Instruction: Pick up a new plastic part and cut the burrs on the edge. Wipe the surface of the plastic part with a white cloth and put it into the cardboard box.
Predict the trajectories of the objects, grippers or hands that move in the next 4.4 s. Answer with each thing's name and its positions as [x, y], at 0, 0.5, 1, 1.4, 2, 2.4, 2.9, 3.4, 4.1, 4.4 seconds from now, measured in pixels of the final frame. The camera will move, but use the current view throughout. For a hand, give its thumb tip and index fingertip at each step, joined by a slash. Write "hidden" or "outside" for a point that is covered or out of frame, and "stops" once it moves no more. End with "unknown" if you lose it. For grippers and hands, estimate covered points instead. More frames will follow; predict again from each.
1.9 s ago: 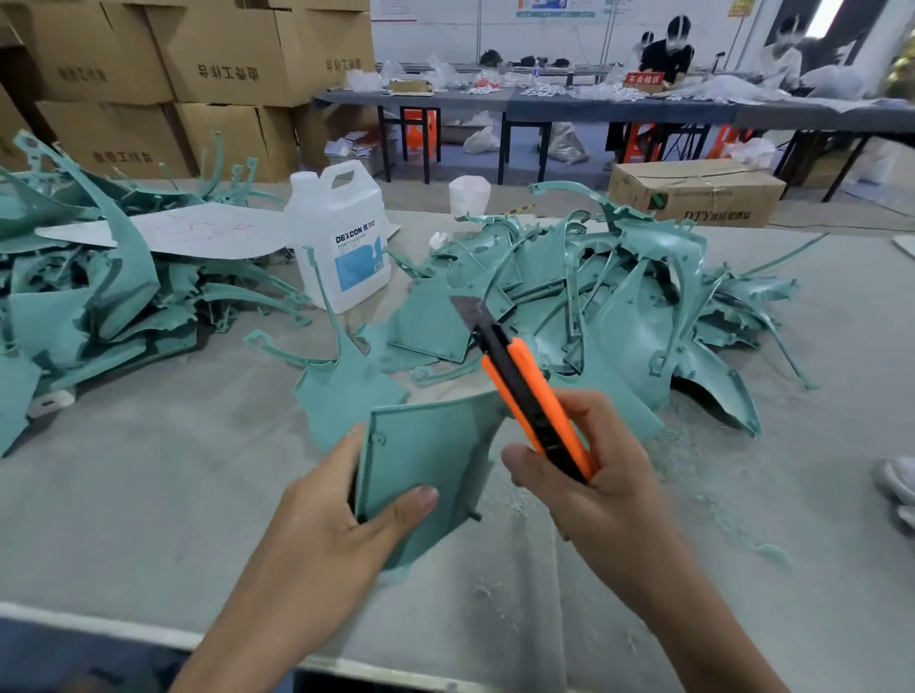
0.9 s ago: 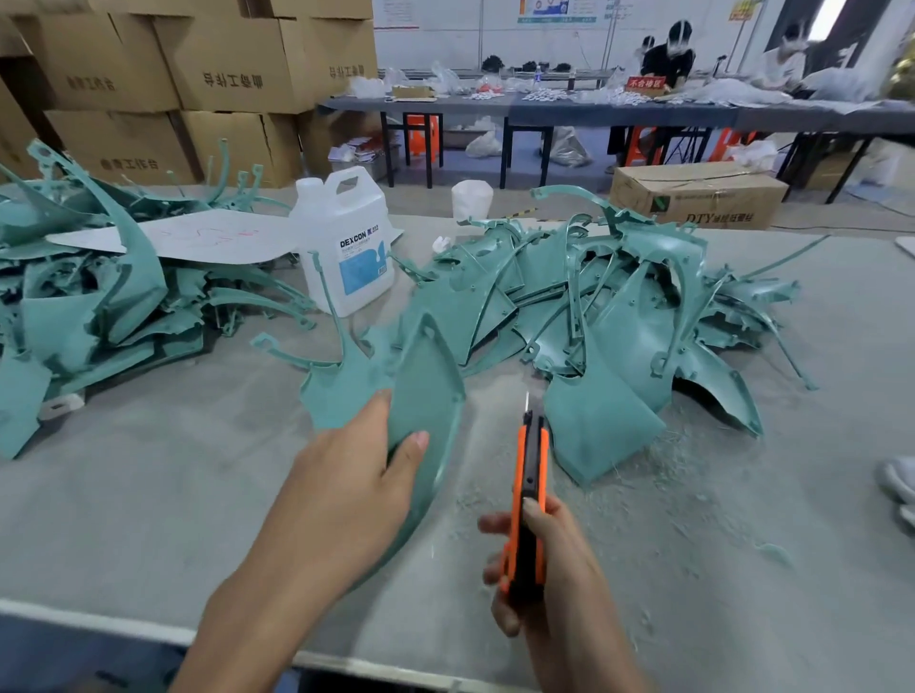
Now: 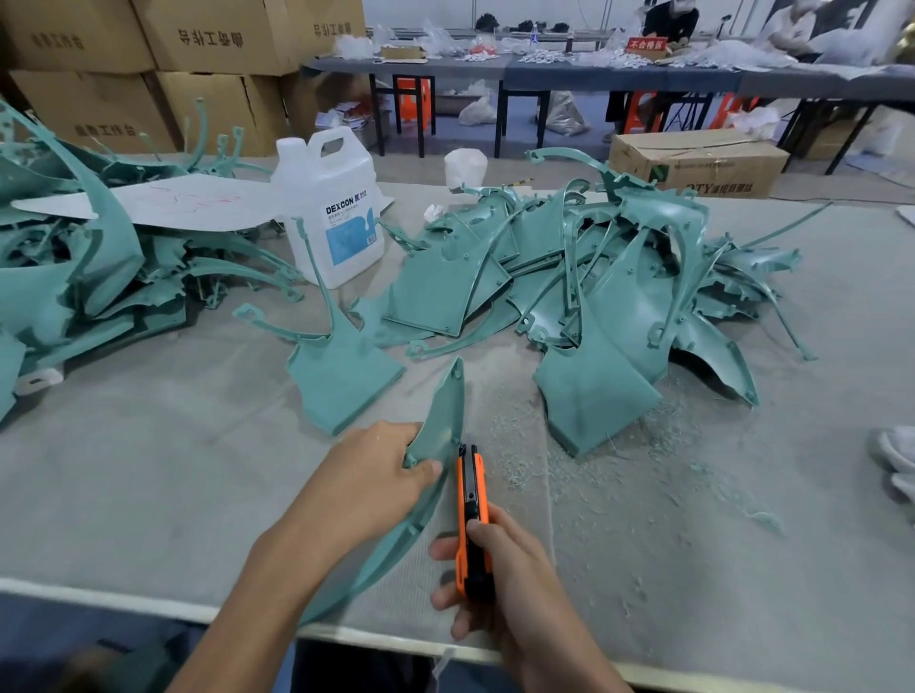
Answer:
teal plastic part: [433, 457] [436, 449] [439, 452] [437, 448] hidden hidden hidden [523, 297] [535, 457] [439, 468]
orange and black utility knife: [472, 522] [496, 449] [497, 442] [481, 500] [603, 524] [692, 541] stops
white cloth: [899, 457] [899, 457] [899, 457] [899, 457] [899, 457] [899, 457] [701, 413] [466, 360] [591, 351] [515, 400]
right hand: [465, 528]/[444, 516] [483, 471]/[464, 429] [493, 467]/[465, 437] [478, 506]/[455, 491] unknown

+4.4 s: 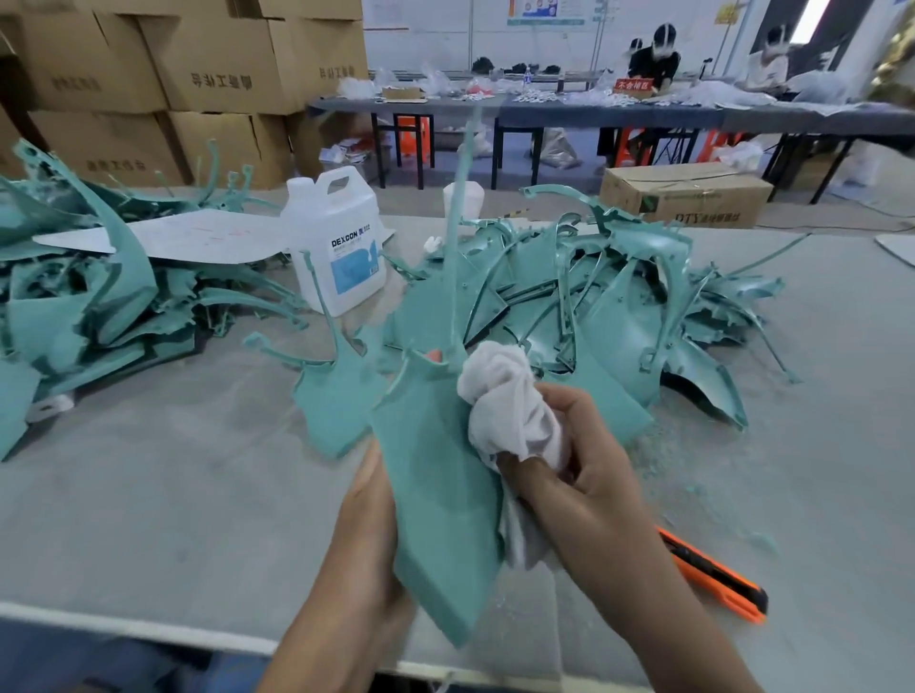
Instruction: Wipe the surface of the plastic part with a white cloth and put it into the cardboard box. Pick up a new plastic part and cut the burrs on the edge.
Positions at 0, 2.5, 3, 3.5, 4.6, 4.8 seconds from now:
teal plastic part: [440, 486] hidden outside hidden hidden hidden
teal plastic part: [612, 397] [612, 397] [612, 397] [612, 397] [459, 451] [450, 490]
orange and black utility knife: [703, 569] hidden hidden hidden [644, 538] [655, 519]
white cloth: [510, 421] hidden hidden hidden [822, 472] [822, 472]

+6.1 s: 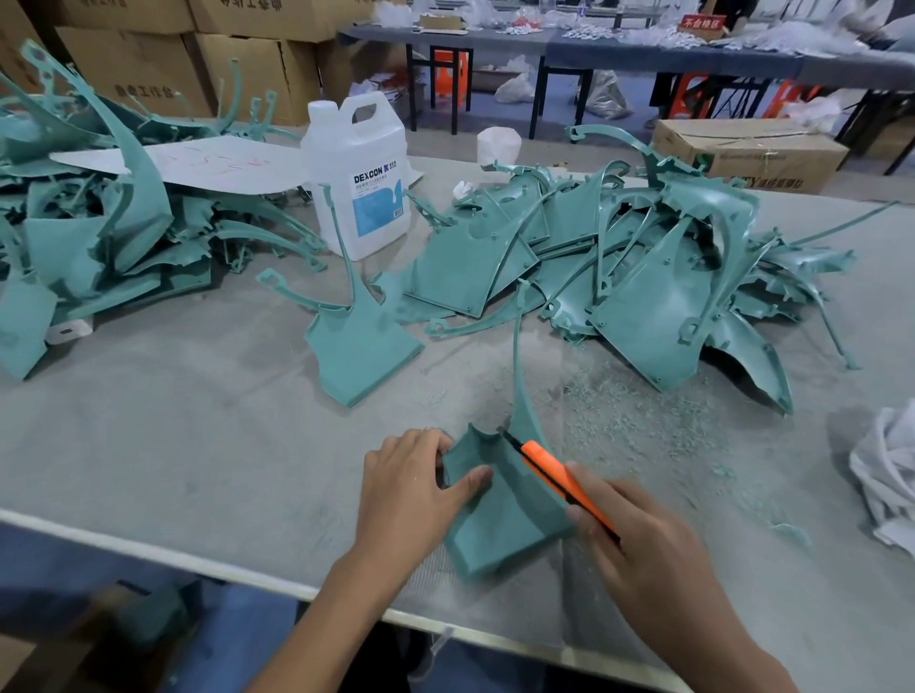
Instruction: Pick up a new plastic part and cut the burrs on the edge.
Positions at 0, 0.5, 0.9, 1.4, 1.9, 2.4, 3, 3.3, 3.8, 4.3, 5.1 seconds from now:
teal plastic part: [508, 503] [520, 499] [520, 503] [520, 499] [476, 486] [481, 488] [481, 485] [481, 487] [297, 480] [311, 412] [314, 407]
orange and black utility knife: [560, 479] [557, 475] [544, 479] [576, 481] [559, 473] [592, 382] [593, 370] [607, 376] [607, 411] [577, 436] [586, 447]
left hand: [489, 464]/[452, 460] [456, 449]/[456, 467] [485, 452]/[464, 465] [476, 454]/[459, 467] [505, 490]/[437, 418] [509, 504]/[440, 410] [508, 506]/[437, 409] [508, 506]/[436, 410] [427, 455]/[401, 386] [458, 413]/[471, 399] [454, 415]/[472, 399]
right hand: [572, 510]/[562, 460] [568, 520]/[567, 469] [542, 520]/[549, 467] [592, 531]/[594, 478] [566, 522]/[565, 466] [608, 410]/[601, 375] [613, 395]/[605, 357] [619, 407]/[611, 365] [606, 450]/[608, 409] [579, 465]/[588, 428] [589, 469]/[596, 436]

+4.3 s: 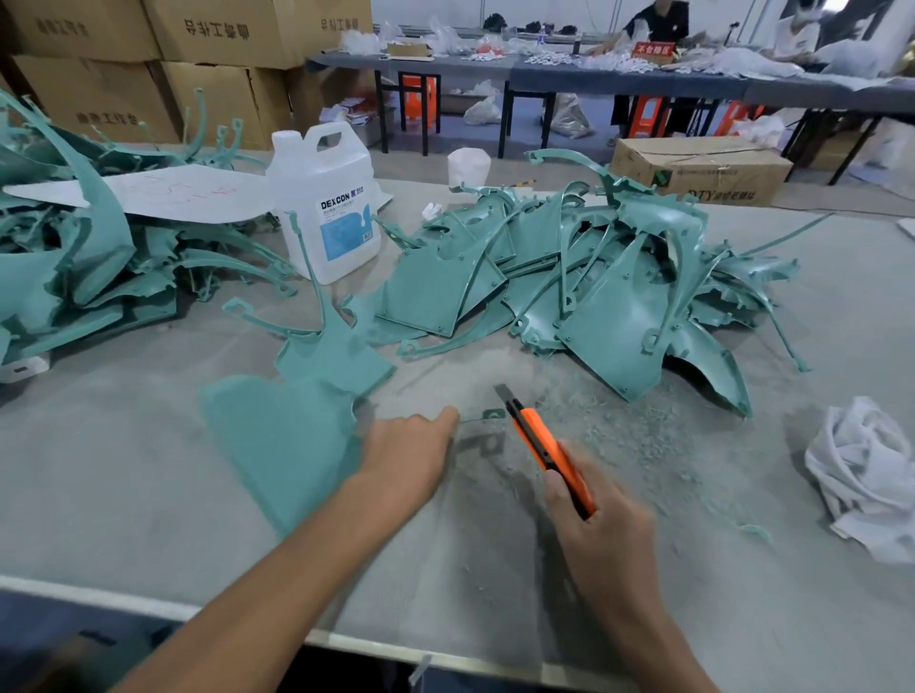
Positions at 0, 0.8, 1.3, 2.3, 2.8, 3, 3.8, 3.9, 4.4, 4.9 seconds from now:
teal plastic part: [283, 440] [285, 435] [276, 446] [402, 473] [437, 380] [454, 399] [423, 474] [397, 503] [385, 429] [389, 444]
orange and black utility knife: [548, 450] [557, 460] [561, 457] [597, 444] [617, 433] [599, 460] [616, 394] [629, 375] [583, 400] [591, 368]
left hand: [432, 433]/[444, 419] [428, 435]/[445, 418] [433, 430]/[443, 421] [406, 550]/[379, 436] [399, 430]/[407, 398] [449, 438]/[450, 442] [423, 504]/[449, 482] [386, 540]/[423, 459] [388, 451]/[416, 439] [392, 472]/[429, 425]
right hand: [550, 479]/[557, 441] [561, 482]/[567, 449] [568, 476]/[571, 447] [601, 468]/[602, 441] [621, 460]/[627, 440] [597, 489]/[605, 455] [624, 430]/[615, 388] [644, 398]/[630, 364] [590, 444]/[581, 399] [613, 409]/[597, 354]

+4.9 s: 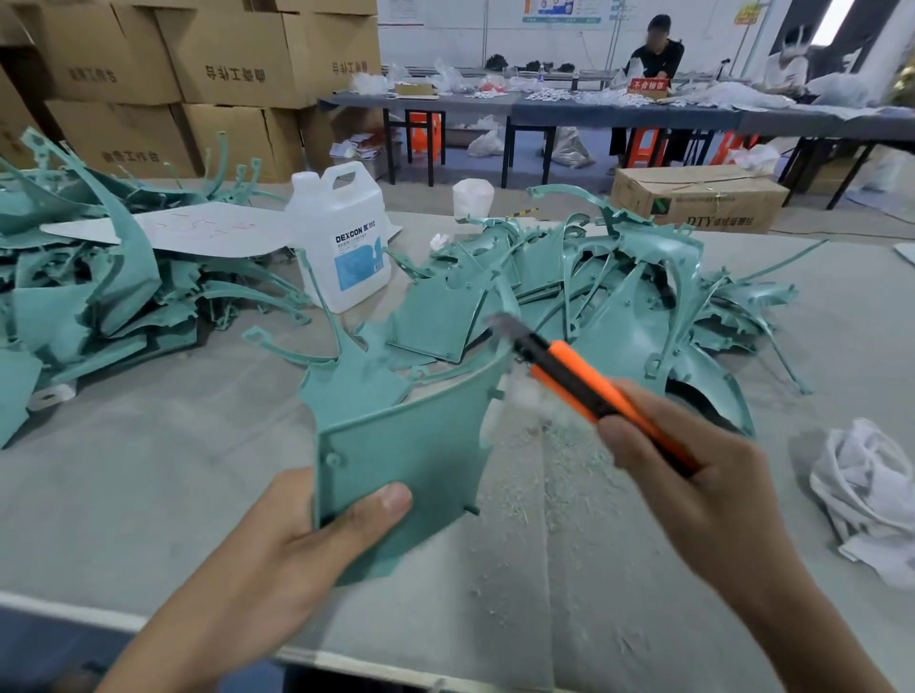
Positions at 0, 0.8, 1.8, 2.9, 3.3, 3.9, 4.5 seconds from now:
teal plastic part: [407, 464] [472, 426] [477, 431] [481, 431] [483, 437] [484, 428] [486, 435]
orange and black utility knife: [593, 393] [572, 336] [535, 551] [534, 452] [507, 445] [551, 437] [588, 461]
left hand: [411, 491]/[443, 447] [420, 453]/[397, 420] [466, 445]/[450, 436] [468, 454]/[447, 454] [473, 456]/[457, 452] [469, 452]/[449, 462] [462, 471]/[459, 455]
right hand: [615, 431]/[599, 380] [539, 403]/[567, 397] [530, 547]/[512, 537] [531, 463]/[505, 447] [510, 465]/[494, 425] [566, 480]/[541, 442] [591, 504]/[581, 461]

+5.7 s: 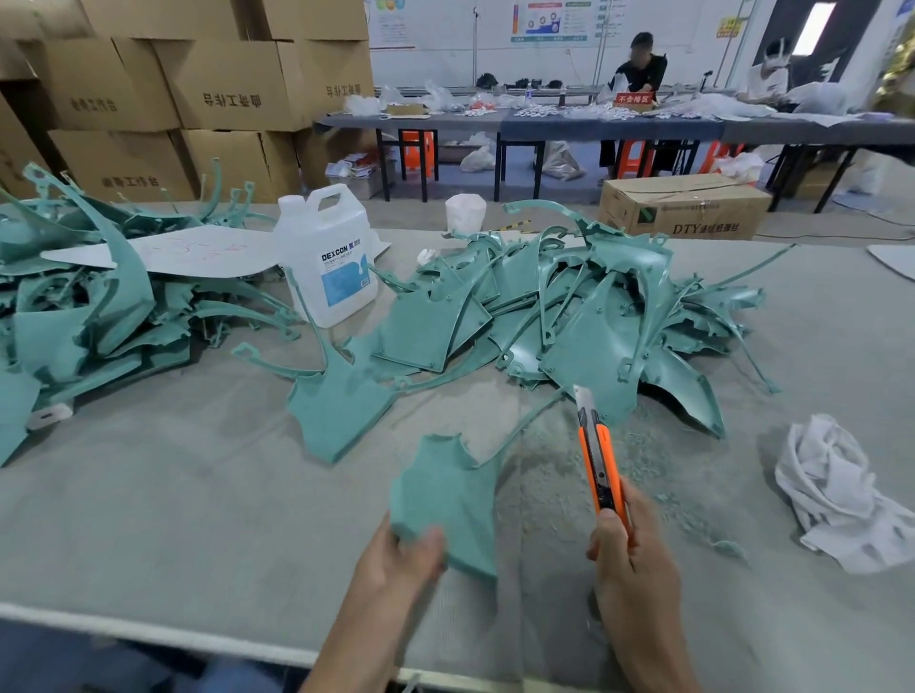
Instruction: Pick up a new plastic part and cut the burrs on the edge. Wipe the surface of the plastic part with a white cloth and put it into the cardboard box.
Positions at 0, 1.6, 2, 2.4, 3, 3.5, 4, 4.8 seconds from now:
teal plastic part: [450, 500] [401, 482] [370, 482] [298, 444] [375, 440] [356, 440] [375, 468] [362, 427]
orange and black utility knife: [600, 464] [472, 448] [549, 488] [560, 502] stops
white cloth: [839, 490] [839, 490] [839, 490] [726, 458] [520, 401] [494, 380] [430, 393] [404, 406]
left hand: [433, 501]/[438, 503] [386, 524]/[394, 485] [356, 510]/[362, 513] [288, 474]/[290, 471] [377, 487]/[365, 440] [361, 482]/[346, 441] [419, 494]/[430, 456] [409, 492]/[411, 426]
right hand: [607, 517]/[598, 473] [509, 503]/[508, 475] [583, 496]/[596, 484] unknown

